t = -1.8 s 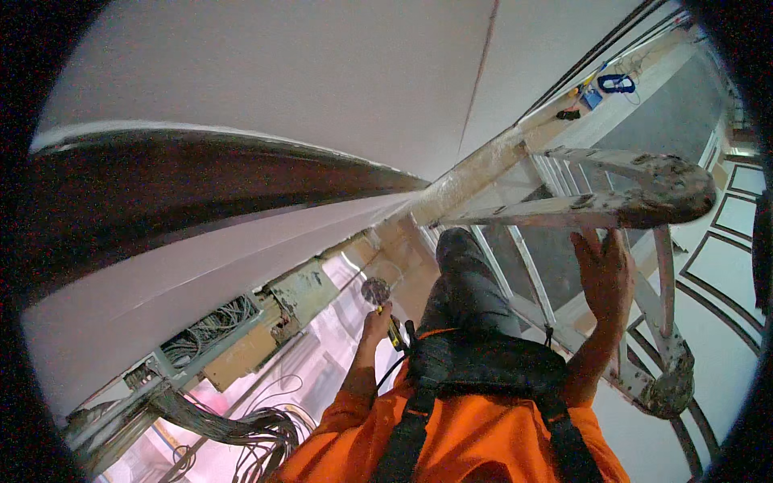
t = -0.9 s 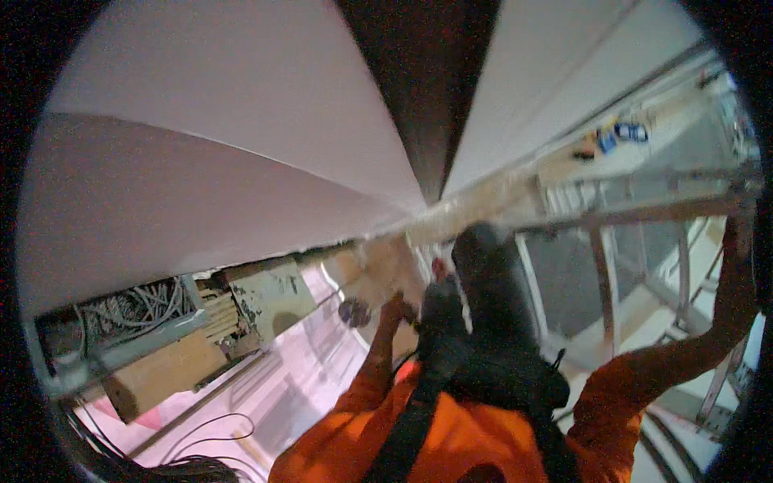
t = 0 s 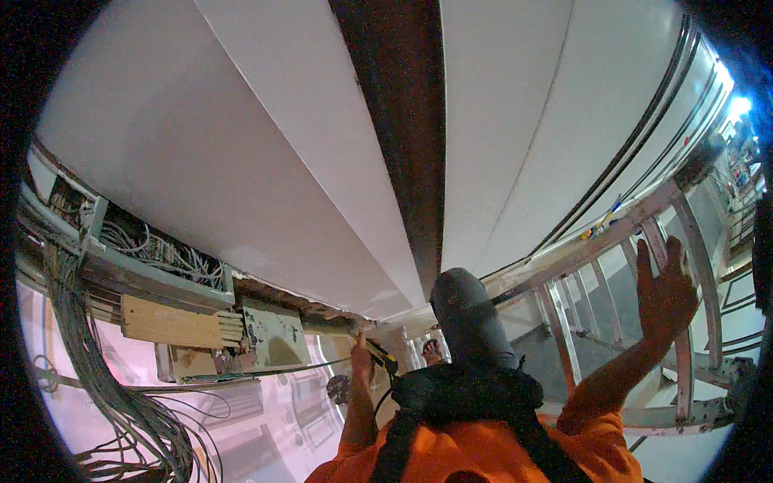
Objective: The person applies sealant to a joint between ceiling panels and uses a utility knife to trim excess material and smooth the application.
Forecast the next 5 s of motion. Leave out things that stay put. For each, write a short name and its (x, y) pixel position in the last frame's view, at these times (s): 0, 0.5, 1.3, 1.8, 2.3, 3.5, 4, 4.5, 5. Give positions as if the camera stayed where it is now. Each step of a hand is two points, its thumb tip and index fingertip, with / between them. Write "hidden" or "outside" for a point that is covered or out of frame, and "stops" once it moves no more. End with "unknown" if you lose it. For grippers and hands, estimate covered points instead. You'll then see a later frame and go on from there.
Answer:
yellow and black utility knife: (380, 355) (388, 322) (378, 307) (365, 305) (366, 308) (375, 298) (379, 296) stops
white cloth rag: hidden hidden hidden (360, 285) (361, 288) (383, 276) (390, 274) stops
left hand: (359, 331)/(372, 341) (359, 298)/(374, 304) (346, 281)/(351, 279) (339, 291)/(338, 284) (341, 297)/(333, 286) (346, 273)/(374, 292) stops
right hand: (646, 244)/(672, 241) (430, 291)/(430, 289) (407, 314)/(405, 311) (386, 311)/(374, 311) (389, 313)/(373, 308) (413, 313)/(405, 317) stops

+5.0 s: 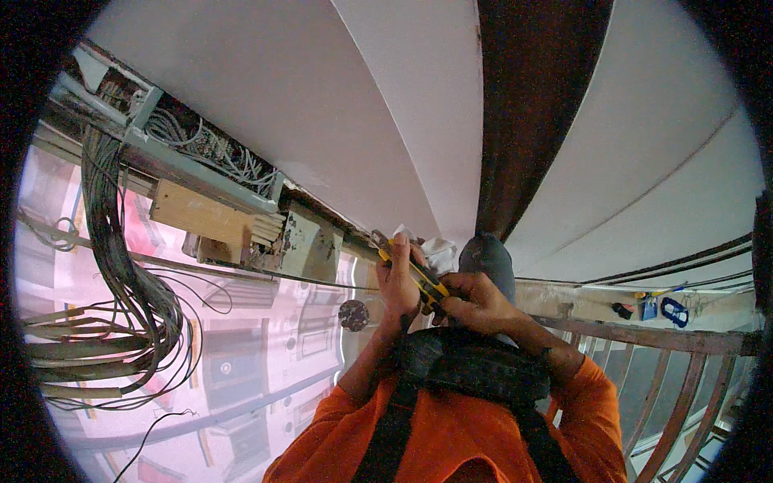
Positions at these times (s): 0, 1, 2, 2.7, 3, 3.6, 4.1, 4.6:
yellow and black utility knife: (418, 273) (412, 249) (424, 254) (431, 216) (420, 220) hidden hidden hidden
white cloth rag: (438, 255) hidden (389, 277) (401, 272) (510, 289) (714, 399) (702, 423) (676, 391)
left hand: (398, 234)/(415, 254) (433, 264)/(424, 249) (366, 244)/(386, 233) (391, 252)/(391, 225) (469, 276)/(464, 251) (715, 352)/(731, 327) unknown
right hand: (444, 305)/(432, 298) (441, 282)/(435, 282) (451, 279)/(441, 273) (442, 251)/(434, 235) (439, 272)/(426, 242) unknown

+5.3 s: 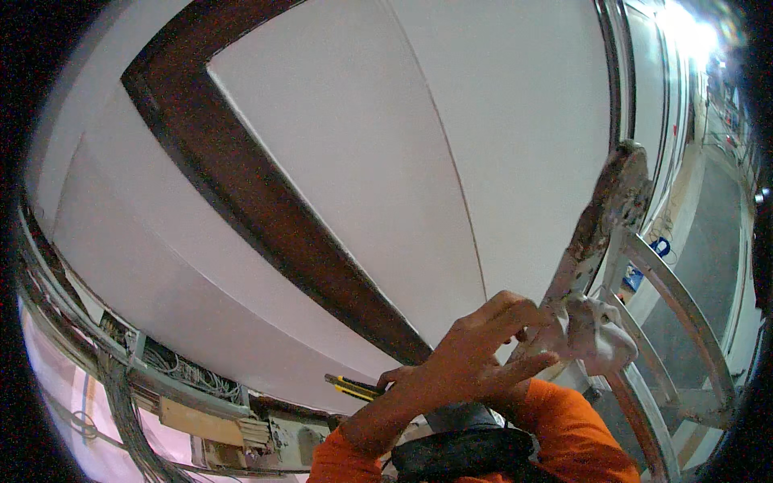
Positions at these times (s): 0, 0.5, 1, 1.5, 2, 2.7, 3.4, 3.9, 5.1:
yellow and black utility knife: hidden (352, 376) (360, 374) (359, 375) (348, 381) (369, 422) (363, 415) (359, 415) (372, 408)
white cloth rag: (589, 333) (596, 344) (606, 341) (599, 341) (590, 352) stops
left hand: (544, 360)/(541, 319) (475, 395)/(459, 356) (552, 363)/(565, 338) (545, 375)/(562, 353) (307, 390)/(309, 375) (324, 398)/(346, 412) (329, 402)/(357, 394) (326, 404)/(353, 400) (354, 397)/(381, 395)

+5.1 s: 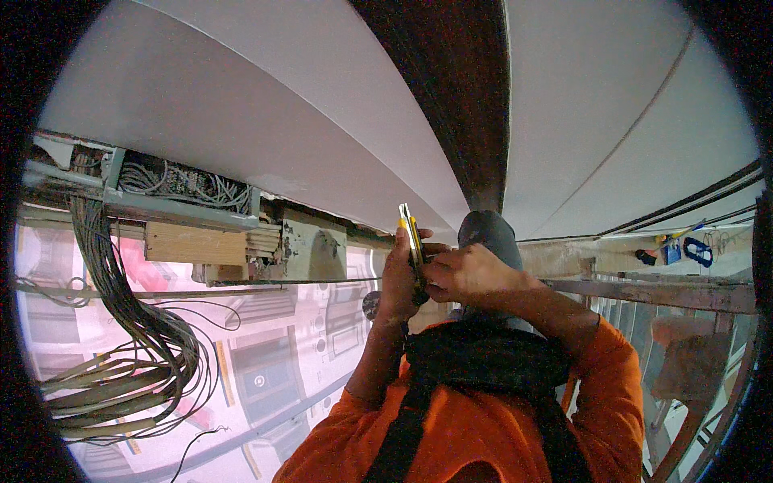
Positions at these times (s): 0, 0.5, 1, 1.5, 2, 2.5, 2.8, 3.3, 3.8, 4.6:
yellow and black utility knife: (413, 250) (409, 251) (389, 249) (395, 252) (388, 246) (387, 234) (387, 231) (396, 229) (392, 235) (393, 236)
left hand: (395, 228)/(428, 234) (391, 237)/(421, 242) (350, 241)/(387, 226) (367, 242)/(398, 237) (373, 237)/(393, 226) (407, 247)/(389, 211) (406, 245)/(386, 211) (407, 244)/(367, 203) (409, 250)/(392, 212) (406, 252)/(394, 216)
right hand: (435, 292)/(430, 275) (436, 292)/(429, 273) (425, 273)/(416, 270) (429, 274)/(426, 273) (423, 275)/(418, 272) (427, 263)/(418, 259) (422, 263)/(414, 261) (425, 258)/(410, 259) (422, 261)/(413, 262) (422, 268)/(415, 270)

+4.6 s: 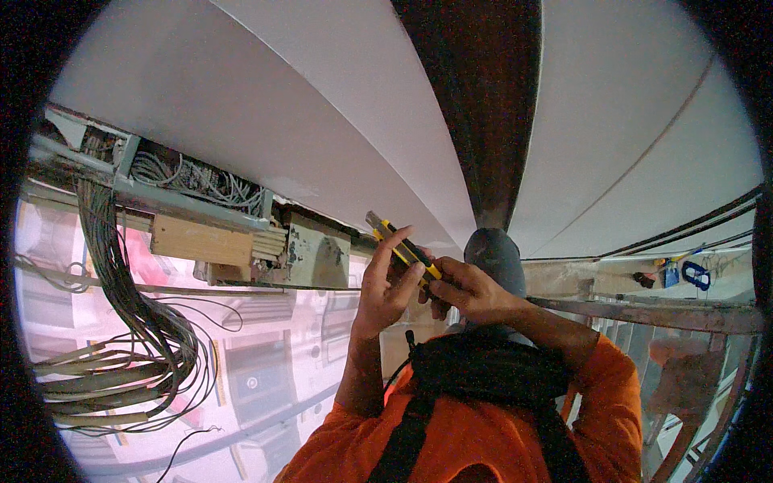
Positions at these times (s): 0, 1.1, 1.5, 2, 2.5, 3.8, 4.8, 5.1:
yellow and black utility knife: (406, 249) (418, 268) (422, 277) (417, 264) (412, 260) (415, 278) stops
left hand: (419, 265)/(409, 229) (425, 283)/(414, 260) (430, 290)/(422, 275) (415, 266)/(402, 253) (375, 230)/(413, 235) (394, 253)/(426, 258) (394, 248)/(415, 241) (399, 249)/(420, 244)
right hand: (432, 282)/(425, 284) (449, 283)/(438, 273) (449, 281)/(440, 278) (444, 269)/(437, 266) (437, 298)/(435, 273) (434, 316)/(426, 299) (434, 315)/(424, 293) (434, 313)/(426, 292)

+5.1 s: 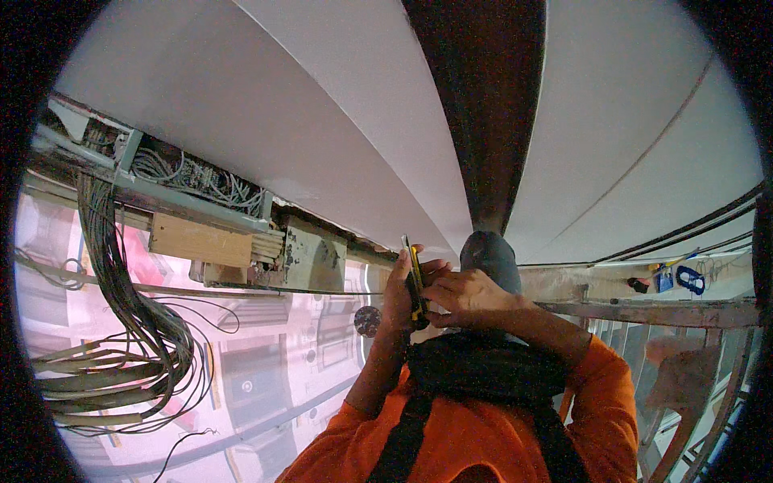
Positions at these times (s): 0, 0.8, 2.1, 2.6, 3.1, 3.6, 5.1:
yellow and black utility knife: (415, 284) (415, 289) (446, 286) (429, 279) (449, 225) (481, 212) hidden
left hand: (398, 252)/(418, 248) (402, 254)/(422, 251) (431, 262)/(461, 272) (413, 249)/(436, 238) (435, 218)/(440, 198) (472, 192)/(475, 184) unknown
right hand: (433, 316)/(425, 295) (432, 319)/(427, 295) (451, 243)/(453, 252) (452, 244)/(463, 257) (448, 256)/(443, 257) (472, 224)/(456, 224) unknown

